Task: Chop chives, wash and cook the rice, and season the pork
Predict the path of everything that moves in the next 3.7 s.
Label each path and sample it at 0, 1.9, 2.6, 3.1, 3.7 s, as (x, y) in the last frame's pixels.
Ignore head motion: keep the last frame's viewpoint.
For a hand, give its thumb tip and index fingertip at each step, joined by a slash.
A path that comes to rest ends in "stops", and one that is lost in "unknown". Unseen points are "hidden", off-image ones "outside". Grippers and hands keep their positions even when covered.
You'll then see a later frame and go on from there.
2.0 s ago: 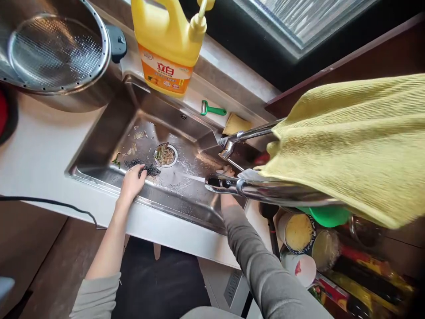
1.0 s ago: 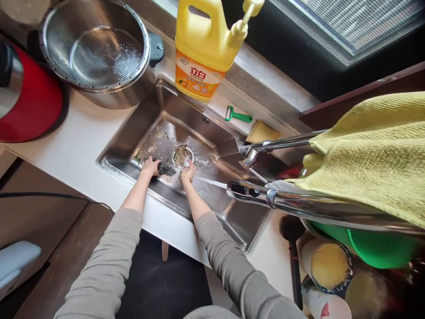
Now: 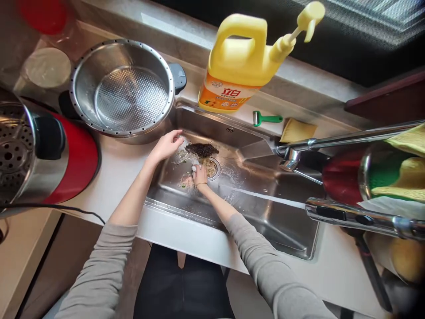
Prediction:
steel wool scrubber: (201, 150) (187, 123) (185, 133) (179, 139) (179, 139)
left hand: (183, 139)/(184, 130) (189, 128)/(189, 116) (187, 137)/(187, 134) (193, 155)/(194, 155) (209, 176)/(210, 163)
right hand: (193, 172)/(190, 167) (200, 144)/(201, 141) (201, 167)/(202, 159) (201, 178)/(194, 172) (219, 178)/(223, 168)

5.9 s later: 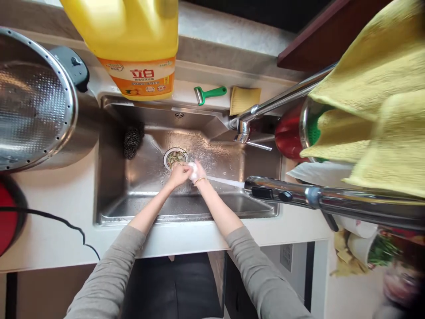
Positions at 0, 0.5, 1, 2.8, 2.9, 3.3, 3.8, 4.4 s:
chrome faucet lever: (259, 145) (259, 145) hidden hidden (251, 141) (265, 142) stops
left hand: (190, 169)/(191, 172) (185, 176)/(191, 173) (151, 185)/(157, 178) (172, 180)/(175, 177) (169, 177)/(172, 175) (164, 167)/(165, 165) (162, 165)/(165, 164) (169, 167)/(169, 166)

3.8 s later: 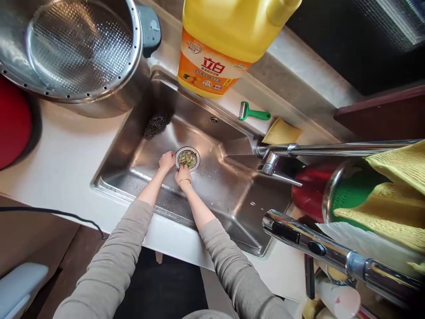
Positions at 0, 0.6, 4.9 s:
round metal sink strainer: (188, 159) (188, 159) (9, 304)
left hand: (173, 157)/(175, 157) (178, 161)/(179, 160) outside
right hand: (179, 173)/(180, 166) (183, 169)/(180, 168) (1, 313)/(5, 305)

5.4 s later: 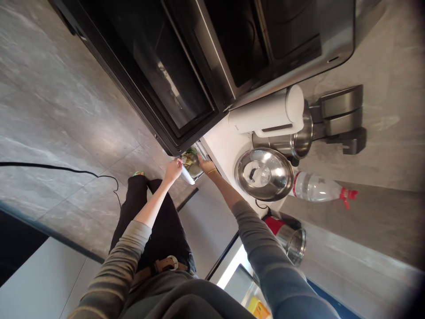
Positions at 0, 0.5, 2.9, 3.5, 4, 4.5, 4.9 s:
round metal sink strainer: (196, 164) (197, 162) (218, 279) (222, 286) stops
left hand: (179, 163)/(183, 164) (179, 163)/(183, 163) (213, 278)/(215, 274) (225, 318)/(219, 318) outside unknown

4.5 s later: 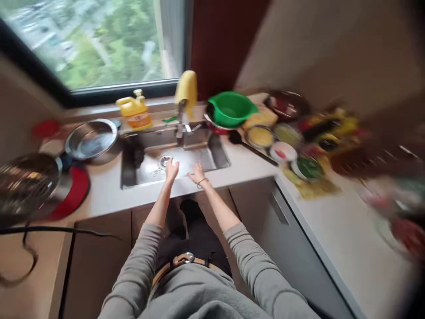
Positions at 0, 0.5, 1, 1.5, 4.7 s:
right hand: (187, 176)/(188, 168) (274, 277)/(276, 277) outside outside (203, 154)/(203, 162)

